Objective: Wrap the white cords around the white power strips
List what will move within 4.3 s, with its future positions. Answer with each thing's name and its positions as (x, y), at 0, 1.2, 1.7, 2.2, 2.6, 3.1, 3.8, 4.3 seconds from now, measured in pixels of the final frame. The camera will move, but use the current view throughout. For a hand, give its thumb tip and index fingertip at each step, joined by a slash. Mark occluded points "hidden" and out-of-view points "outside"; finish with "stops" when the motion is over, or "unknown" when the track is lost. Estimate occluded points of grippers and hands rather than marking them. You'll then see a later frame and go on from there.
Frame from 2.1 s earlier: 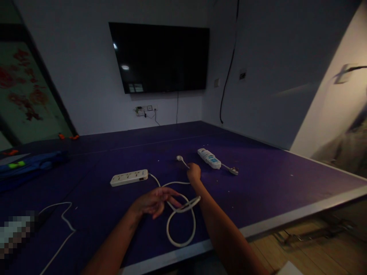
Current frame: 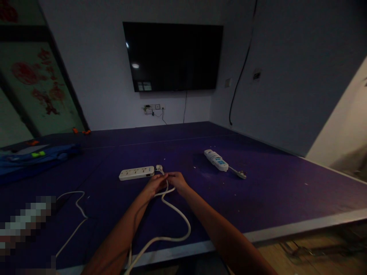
white power strip with long white cord: (137, 173) (132, 167) (135, 169) stops
left hand: (168, 175)/(166, 178) (156, 146)/(160, 147) unknown
right hand: (164, 179)/(162, 178) (160, 190)/(151, 187) (165, 169)/(167, 178) (176, 159)/(177, 169) (183, 160)/(180, 165) (184, 161)/(183, 163) (183, 161)/(183, 164) (182, 172)/(184, 168)

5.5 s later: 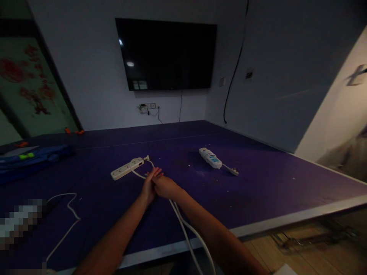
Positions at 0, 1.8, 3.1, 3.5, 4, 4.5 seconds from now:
right hand: (157, 187)/(148, 180) (164, 177)/(155, 172) (175, 163)/(181, 169) (168, 177)/(178, 170) (176, 174)/(173, 168) (175, 161)/(176, 164)

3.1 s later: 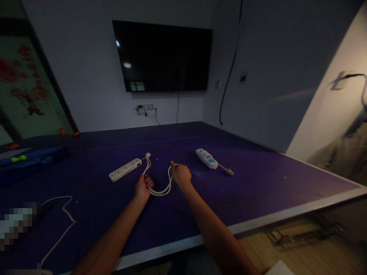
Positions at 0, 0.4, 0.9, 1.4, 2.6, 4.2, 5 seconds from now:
white power strip with long white cord: (126, 170) (126, 169) (126, 170) (126, 170) (139, 170) stops
left hand: (144, 174)/(146, 178) (146, 175)/(147, 179) (150, 174)/(150, 177) (148, 171)/(146, 170) (150, 172)/(152, 174) (156, 171)/(156, 175) (154, 170)/(154, 177)
right hand: (173, 164)/(178, 170) (165, 179)/(175, 171) (173, 176)/(171, 169) (172, 163)/(173, 166) (171, 161)/(173, 167) (156, 174)/(154, 172) (162, 167)/(165, 176)

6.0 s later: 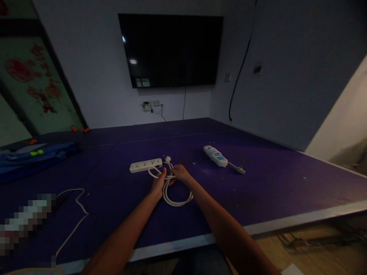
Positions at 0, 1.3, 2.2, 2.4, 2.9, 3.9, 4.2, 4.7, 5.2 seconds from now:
white power strip with long white cord: (146, 166) (148, 163) (154, 162) stops
left hand: (167, 167)/(167, 175) (164, 169)/(168, 164) (172, 184)/(173, 170) (172, 183)/(175, 172) (179, 191)/(166, 163) (181, 185)/(179, 188) (183, 190)/(184, 195) (192, 209)/(194, 213) (154, 166)/(156, 172)
right hand: (171, 172)/(171, 175) (171, 163)/(170, 165) (175, 159)/(175, 162) (176, 160)/(176, 163) (177, 161)/(177, 164) unknown

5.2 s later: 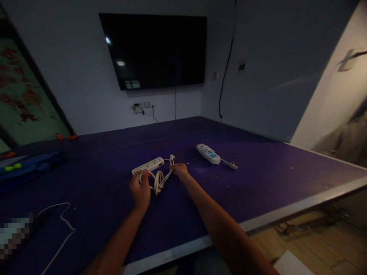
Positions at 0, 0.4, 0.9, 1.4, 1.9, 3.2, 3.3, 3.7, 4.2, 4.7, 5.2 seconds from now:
left hand: (145, 171)/(149, 177) (133, 167)/(134, 173) (129, 171)/(130, 174) (131, 168)/(129, 171) (126, 166)/(130, 175) (143, 168)/(144, 171) (141, 167)/(142, 172) (141, 168)/(138, 171) (140, 172)/(136, 176) (151, 174)/(140, 171) (157, 187)/(146, 174)
right hand: (168, 166)/(171, 169) (166, 167)/(168, 170) (171, 166)/(170, 163) (169, 168)/(168, 163) (165, 166)/(167, 158) (160, 173)/(159, 168) (161, 172)/(160, 167) (158, 176)/(159, 167) stops

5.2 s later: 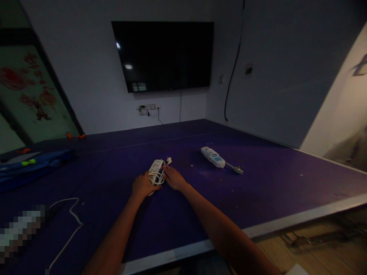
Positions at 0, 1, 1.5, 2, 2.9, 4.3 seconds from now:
white power strip with long white cord: (154, 173) (127, 172) (104, 177) (106, 175) (100, 182) (100, 182)
white and blue power strip with wrapped cord: (213, 157) (213, 157) (213, 157) (213, 157) (213, 157) (209, 137)
left hand: (161, 188)/(150, 174) (133, 181)/(120, 178) (105, 186)/(94, 183) (118, 178)/(103, 172) (164, 172)/(164, 179) (164, 171)/(163, 179)
right hand: (162, 177)/(162, 168) (163, 174)/(163, 165) (163, 174)/(164, 165) (163, 174)/(164, 166) (189, 161)/(190, 152) (205, 144)/(217, 136)

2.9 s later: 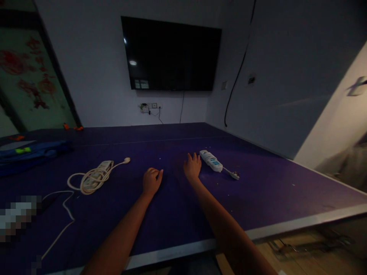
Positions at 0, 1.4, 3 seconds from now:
white and blue power strip with wrapped cord: (211, 161) (209, 141) (168, 163)
left hand: (162, 171)/(162, 178) (162, 170)/(160, 178) (167, 172)/(171, 178)
right hand: (187, 162)/(189, 154) (205, 147)/(217, 140) (174, 161)/(164, 163)

